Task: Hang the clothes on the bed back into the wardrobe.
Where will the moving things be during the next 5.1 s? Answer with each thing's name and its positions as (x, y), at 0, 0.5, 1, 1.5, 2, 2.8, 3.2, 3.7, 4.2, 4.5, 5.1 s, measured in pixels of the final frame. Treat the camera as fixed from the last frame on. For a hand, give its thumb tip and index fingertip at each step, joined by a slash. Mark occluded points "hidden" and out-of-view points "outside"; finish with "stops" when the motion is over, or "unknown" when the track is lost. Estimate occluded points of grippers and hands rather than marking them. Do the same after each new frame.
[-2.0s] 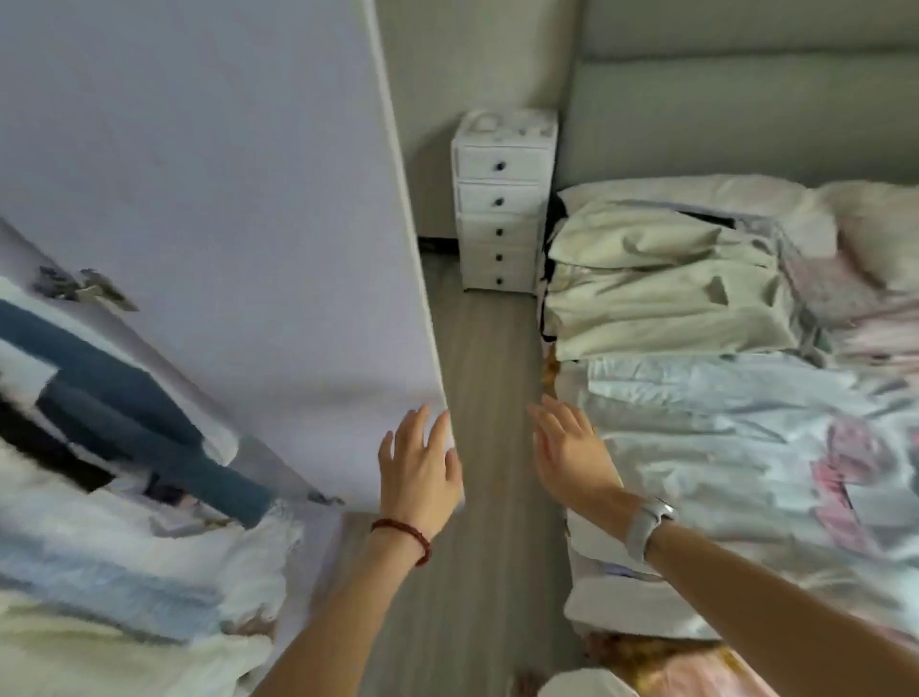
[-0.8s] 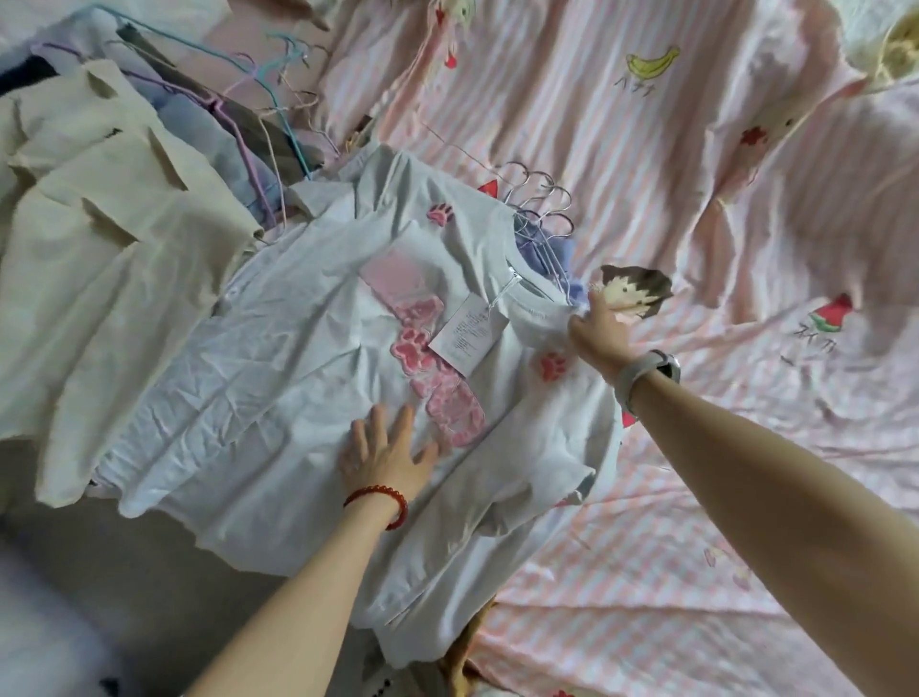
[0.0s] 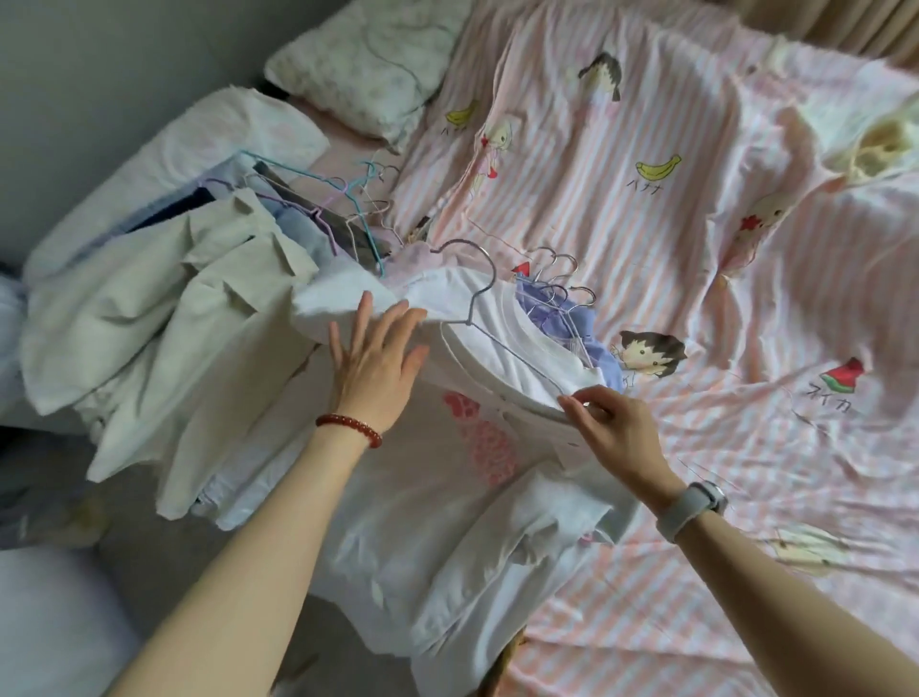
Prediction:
white shirt with pink paw print: (445, 460) (349, 653) outside outside outside hidden hidden hidden hidden hidden hidden
white T-shirt with beaded design: hidden (374, 481) (374, 481) (374, 481) (374, 481) (374, 481) (374, 481) (374, 481) (374, 481) (374, 481) (430, 440)
left hand: (422, 341)/(416, 312) outside unknown
right hand: (557, 397)/(567, 411) (349, 567)/(360, 543) outside unknown

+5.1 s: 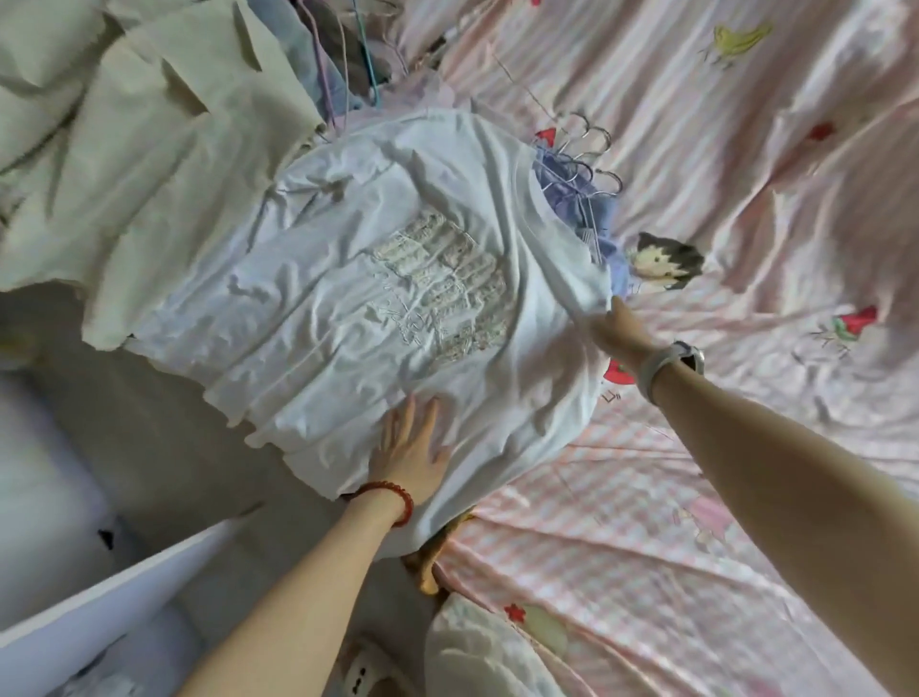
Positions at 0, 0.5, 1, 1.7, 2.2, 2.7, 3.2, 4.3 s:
white T-shirt with beaded design: (409, 309) (455, 305) (424, 441) outside outside hidden hidden hidden
left hand: (449, 439)/(435, 392) (414, 329)/(400, 282) (359, 355)/(361, 370) outside unknown
right hand: (586, 317)/(599, 309) (581, 302)/(597, 340) (570, 390)/(587, 390) outside outside unknown

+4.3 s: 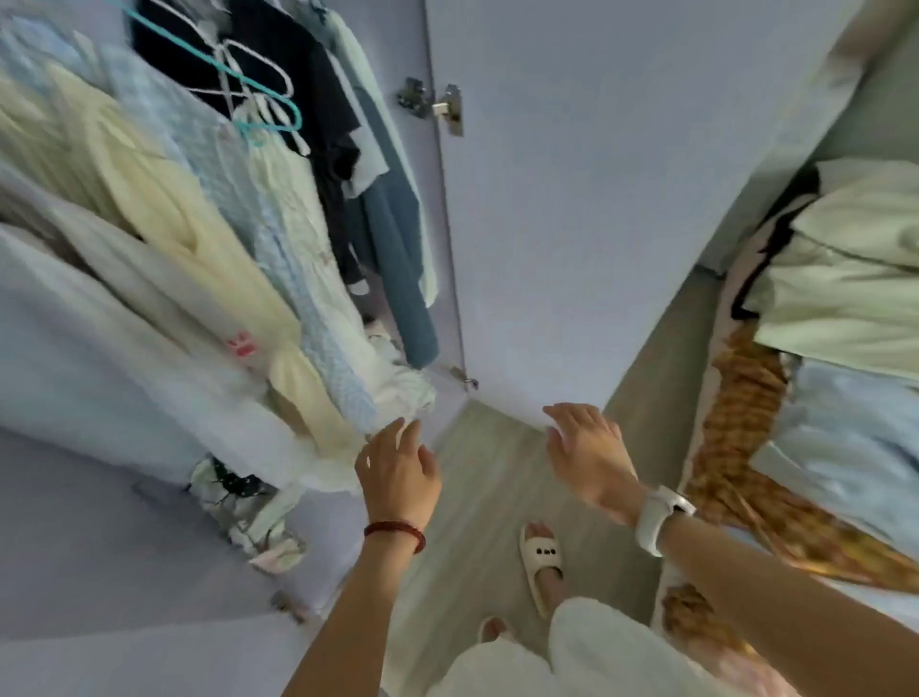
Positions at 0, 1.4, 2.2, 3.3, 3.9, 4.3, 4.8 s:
gray collared sweater with black lettering: (854, 453) (826, 510) (801, 538) (339, 490) (137, 381) (110, 350) (137, 331)
left hand: (423, 459)/(423, 441) outside outside (161, 409)/(141, 409) outside outside outside
right hand: (549, 424)/(543, 402) outside outside (336, 405)/(353, 411) outside outside outside

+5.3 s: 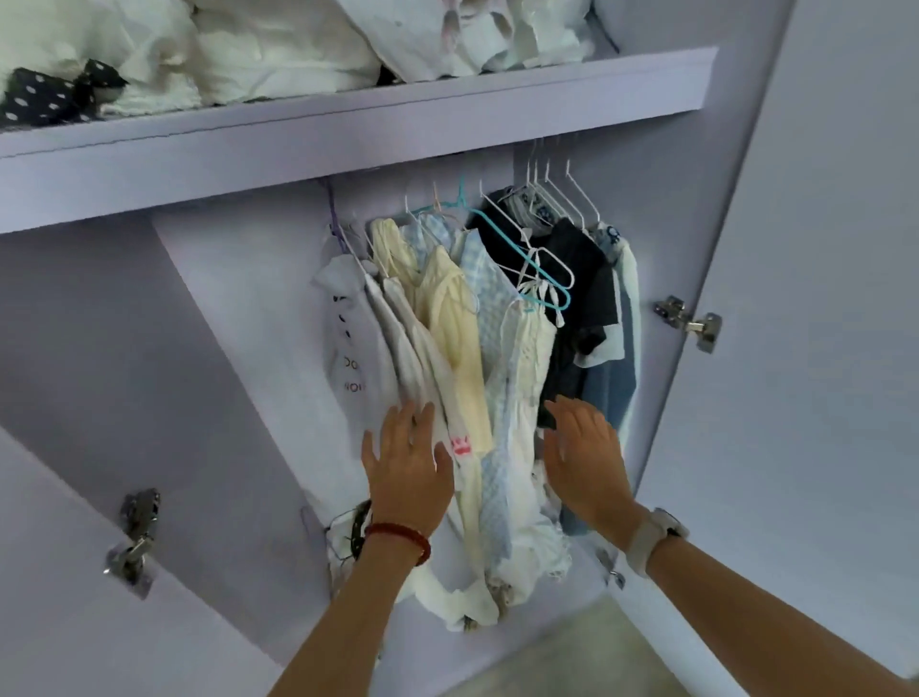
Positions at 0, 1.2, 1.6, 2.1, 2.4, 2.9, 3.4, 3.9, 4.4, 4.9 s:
orange plaid shirt: hidden hidden hidden hidden hidden outside outside (445, 570) (346, 478) (350, 412)

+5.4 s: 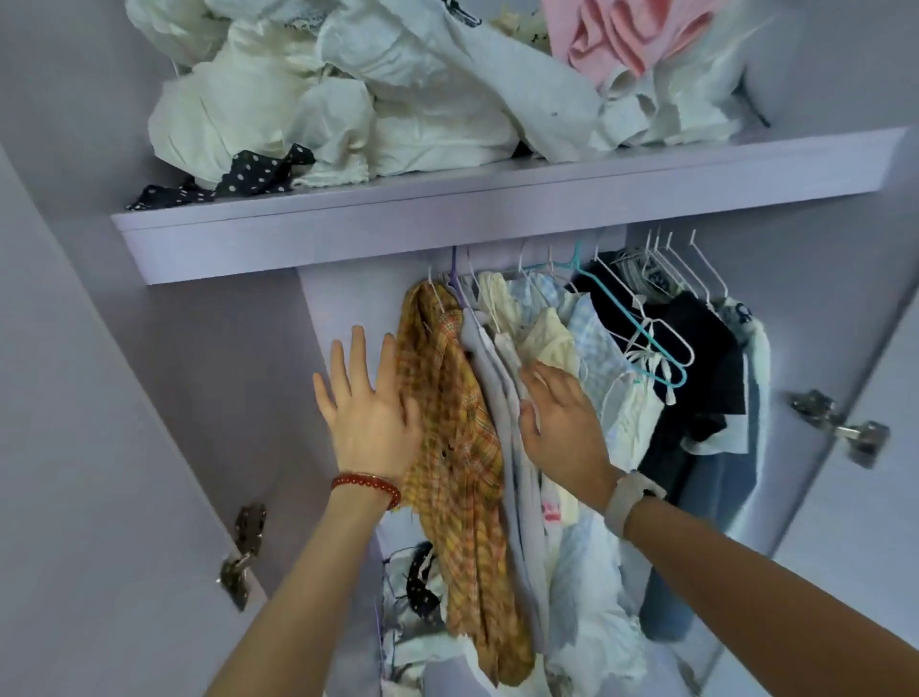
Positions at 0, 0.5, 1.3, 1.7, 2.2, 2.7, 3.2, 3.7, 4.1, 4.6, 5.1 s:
pink T-shirt with red logo: hidden hidden hidden hidden hidden hidden hidden outside outside outside (422, 556)
left hand: (403, 389)/(388, 343) outside unknown
right hand: (528, 400)/(524, 380) outside unknown

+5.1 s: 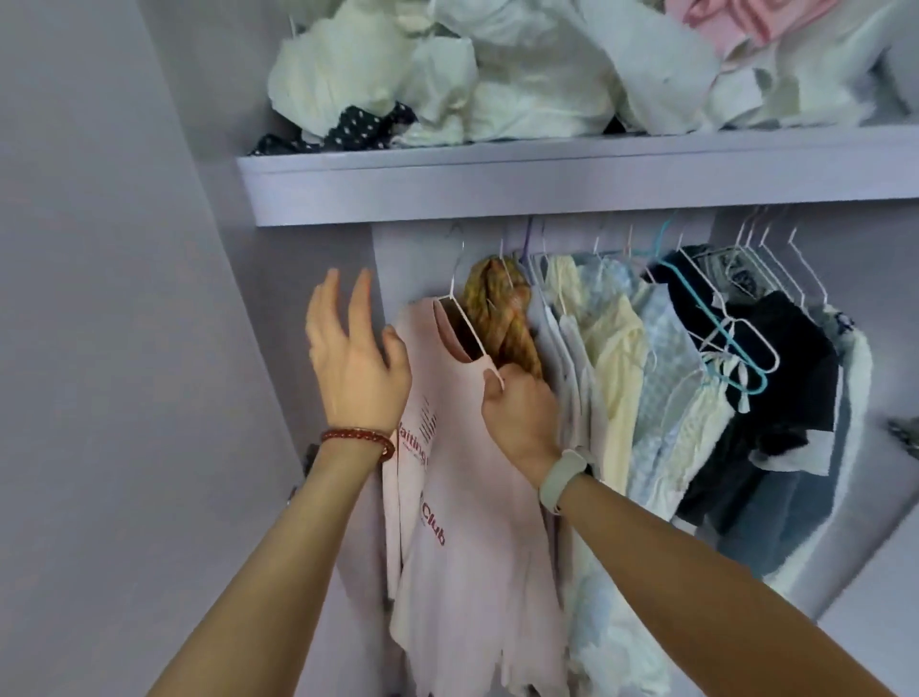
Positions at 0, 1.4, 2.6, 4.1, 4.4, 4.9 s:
pink T-shirt with red logo: (467, 510) (513, 432) stops
left hand: (383, 326)/(363, 274) outside/(706, 661) unknown
right hand: (492, 366)/(499, 386) outside unknown

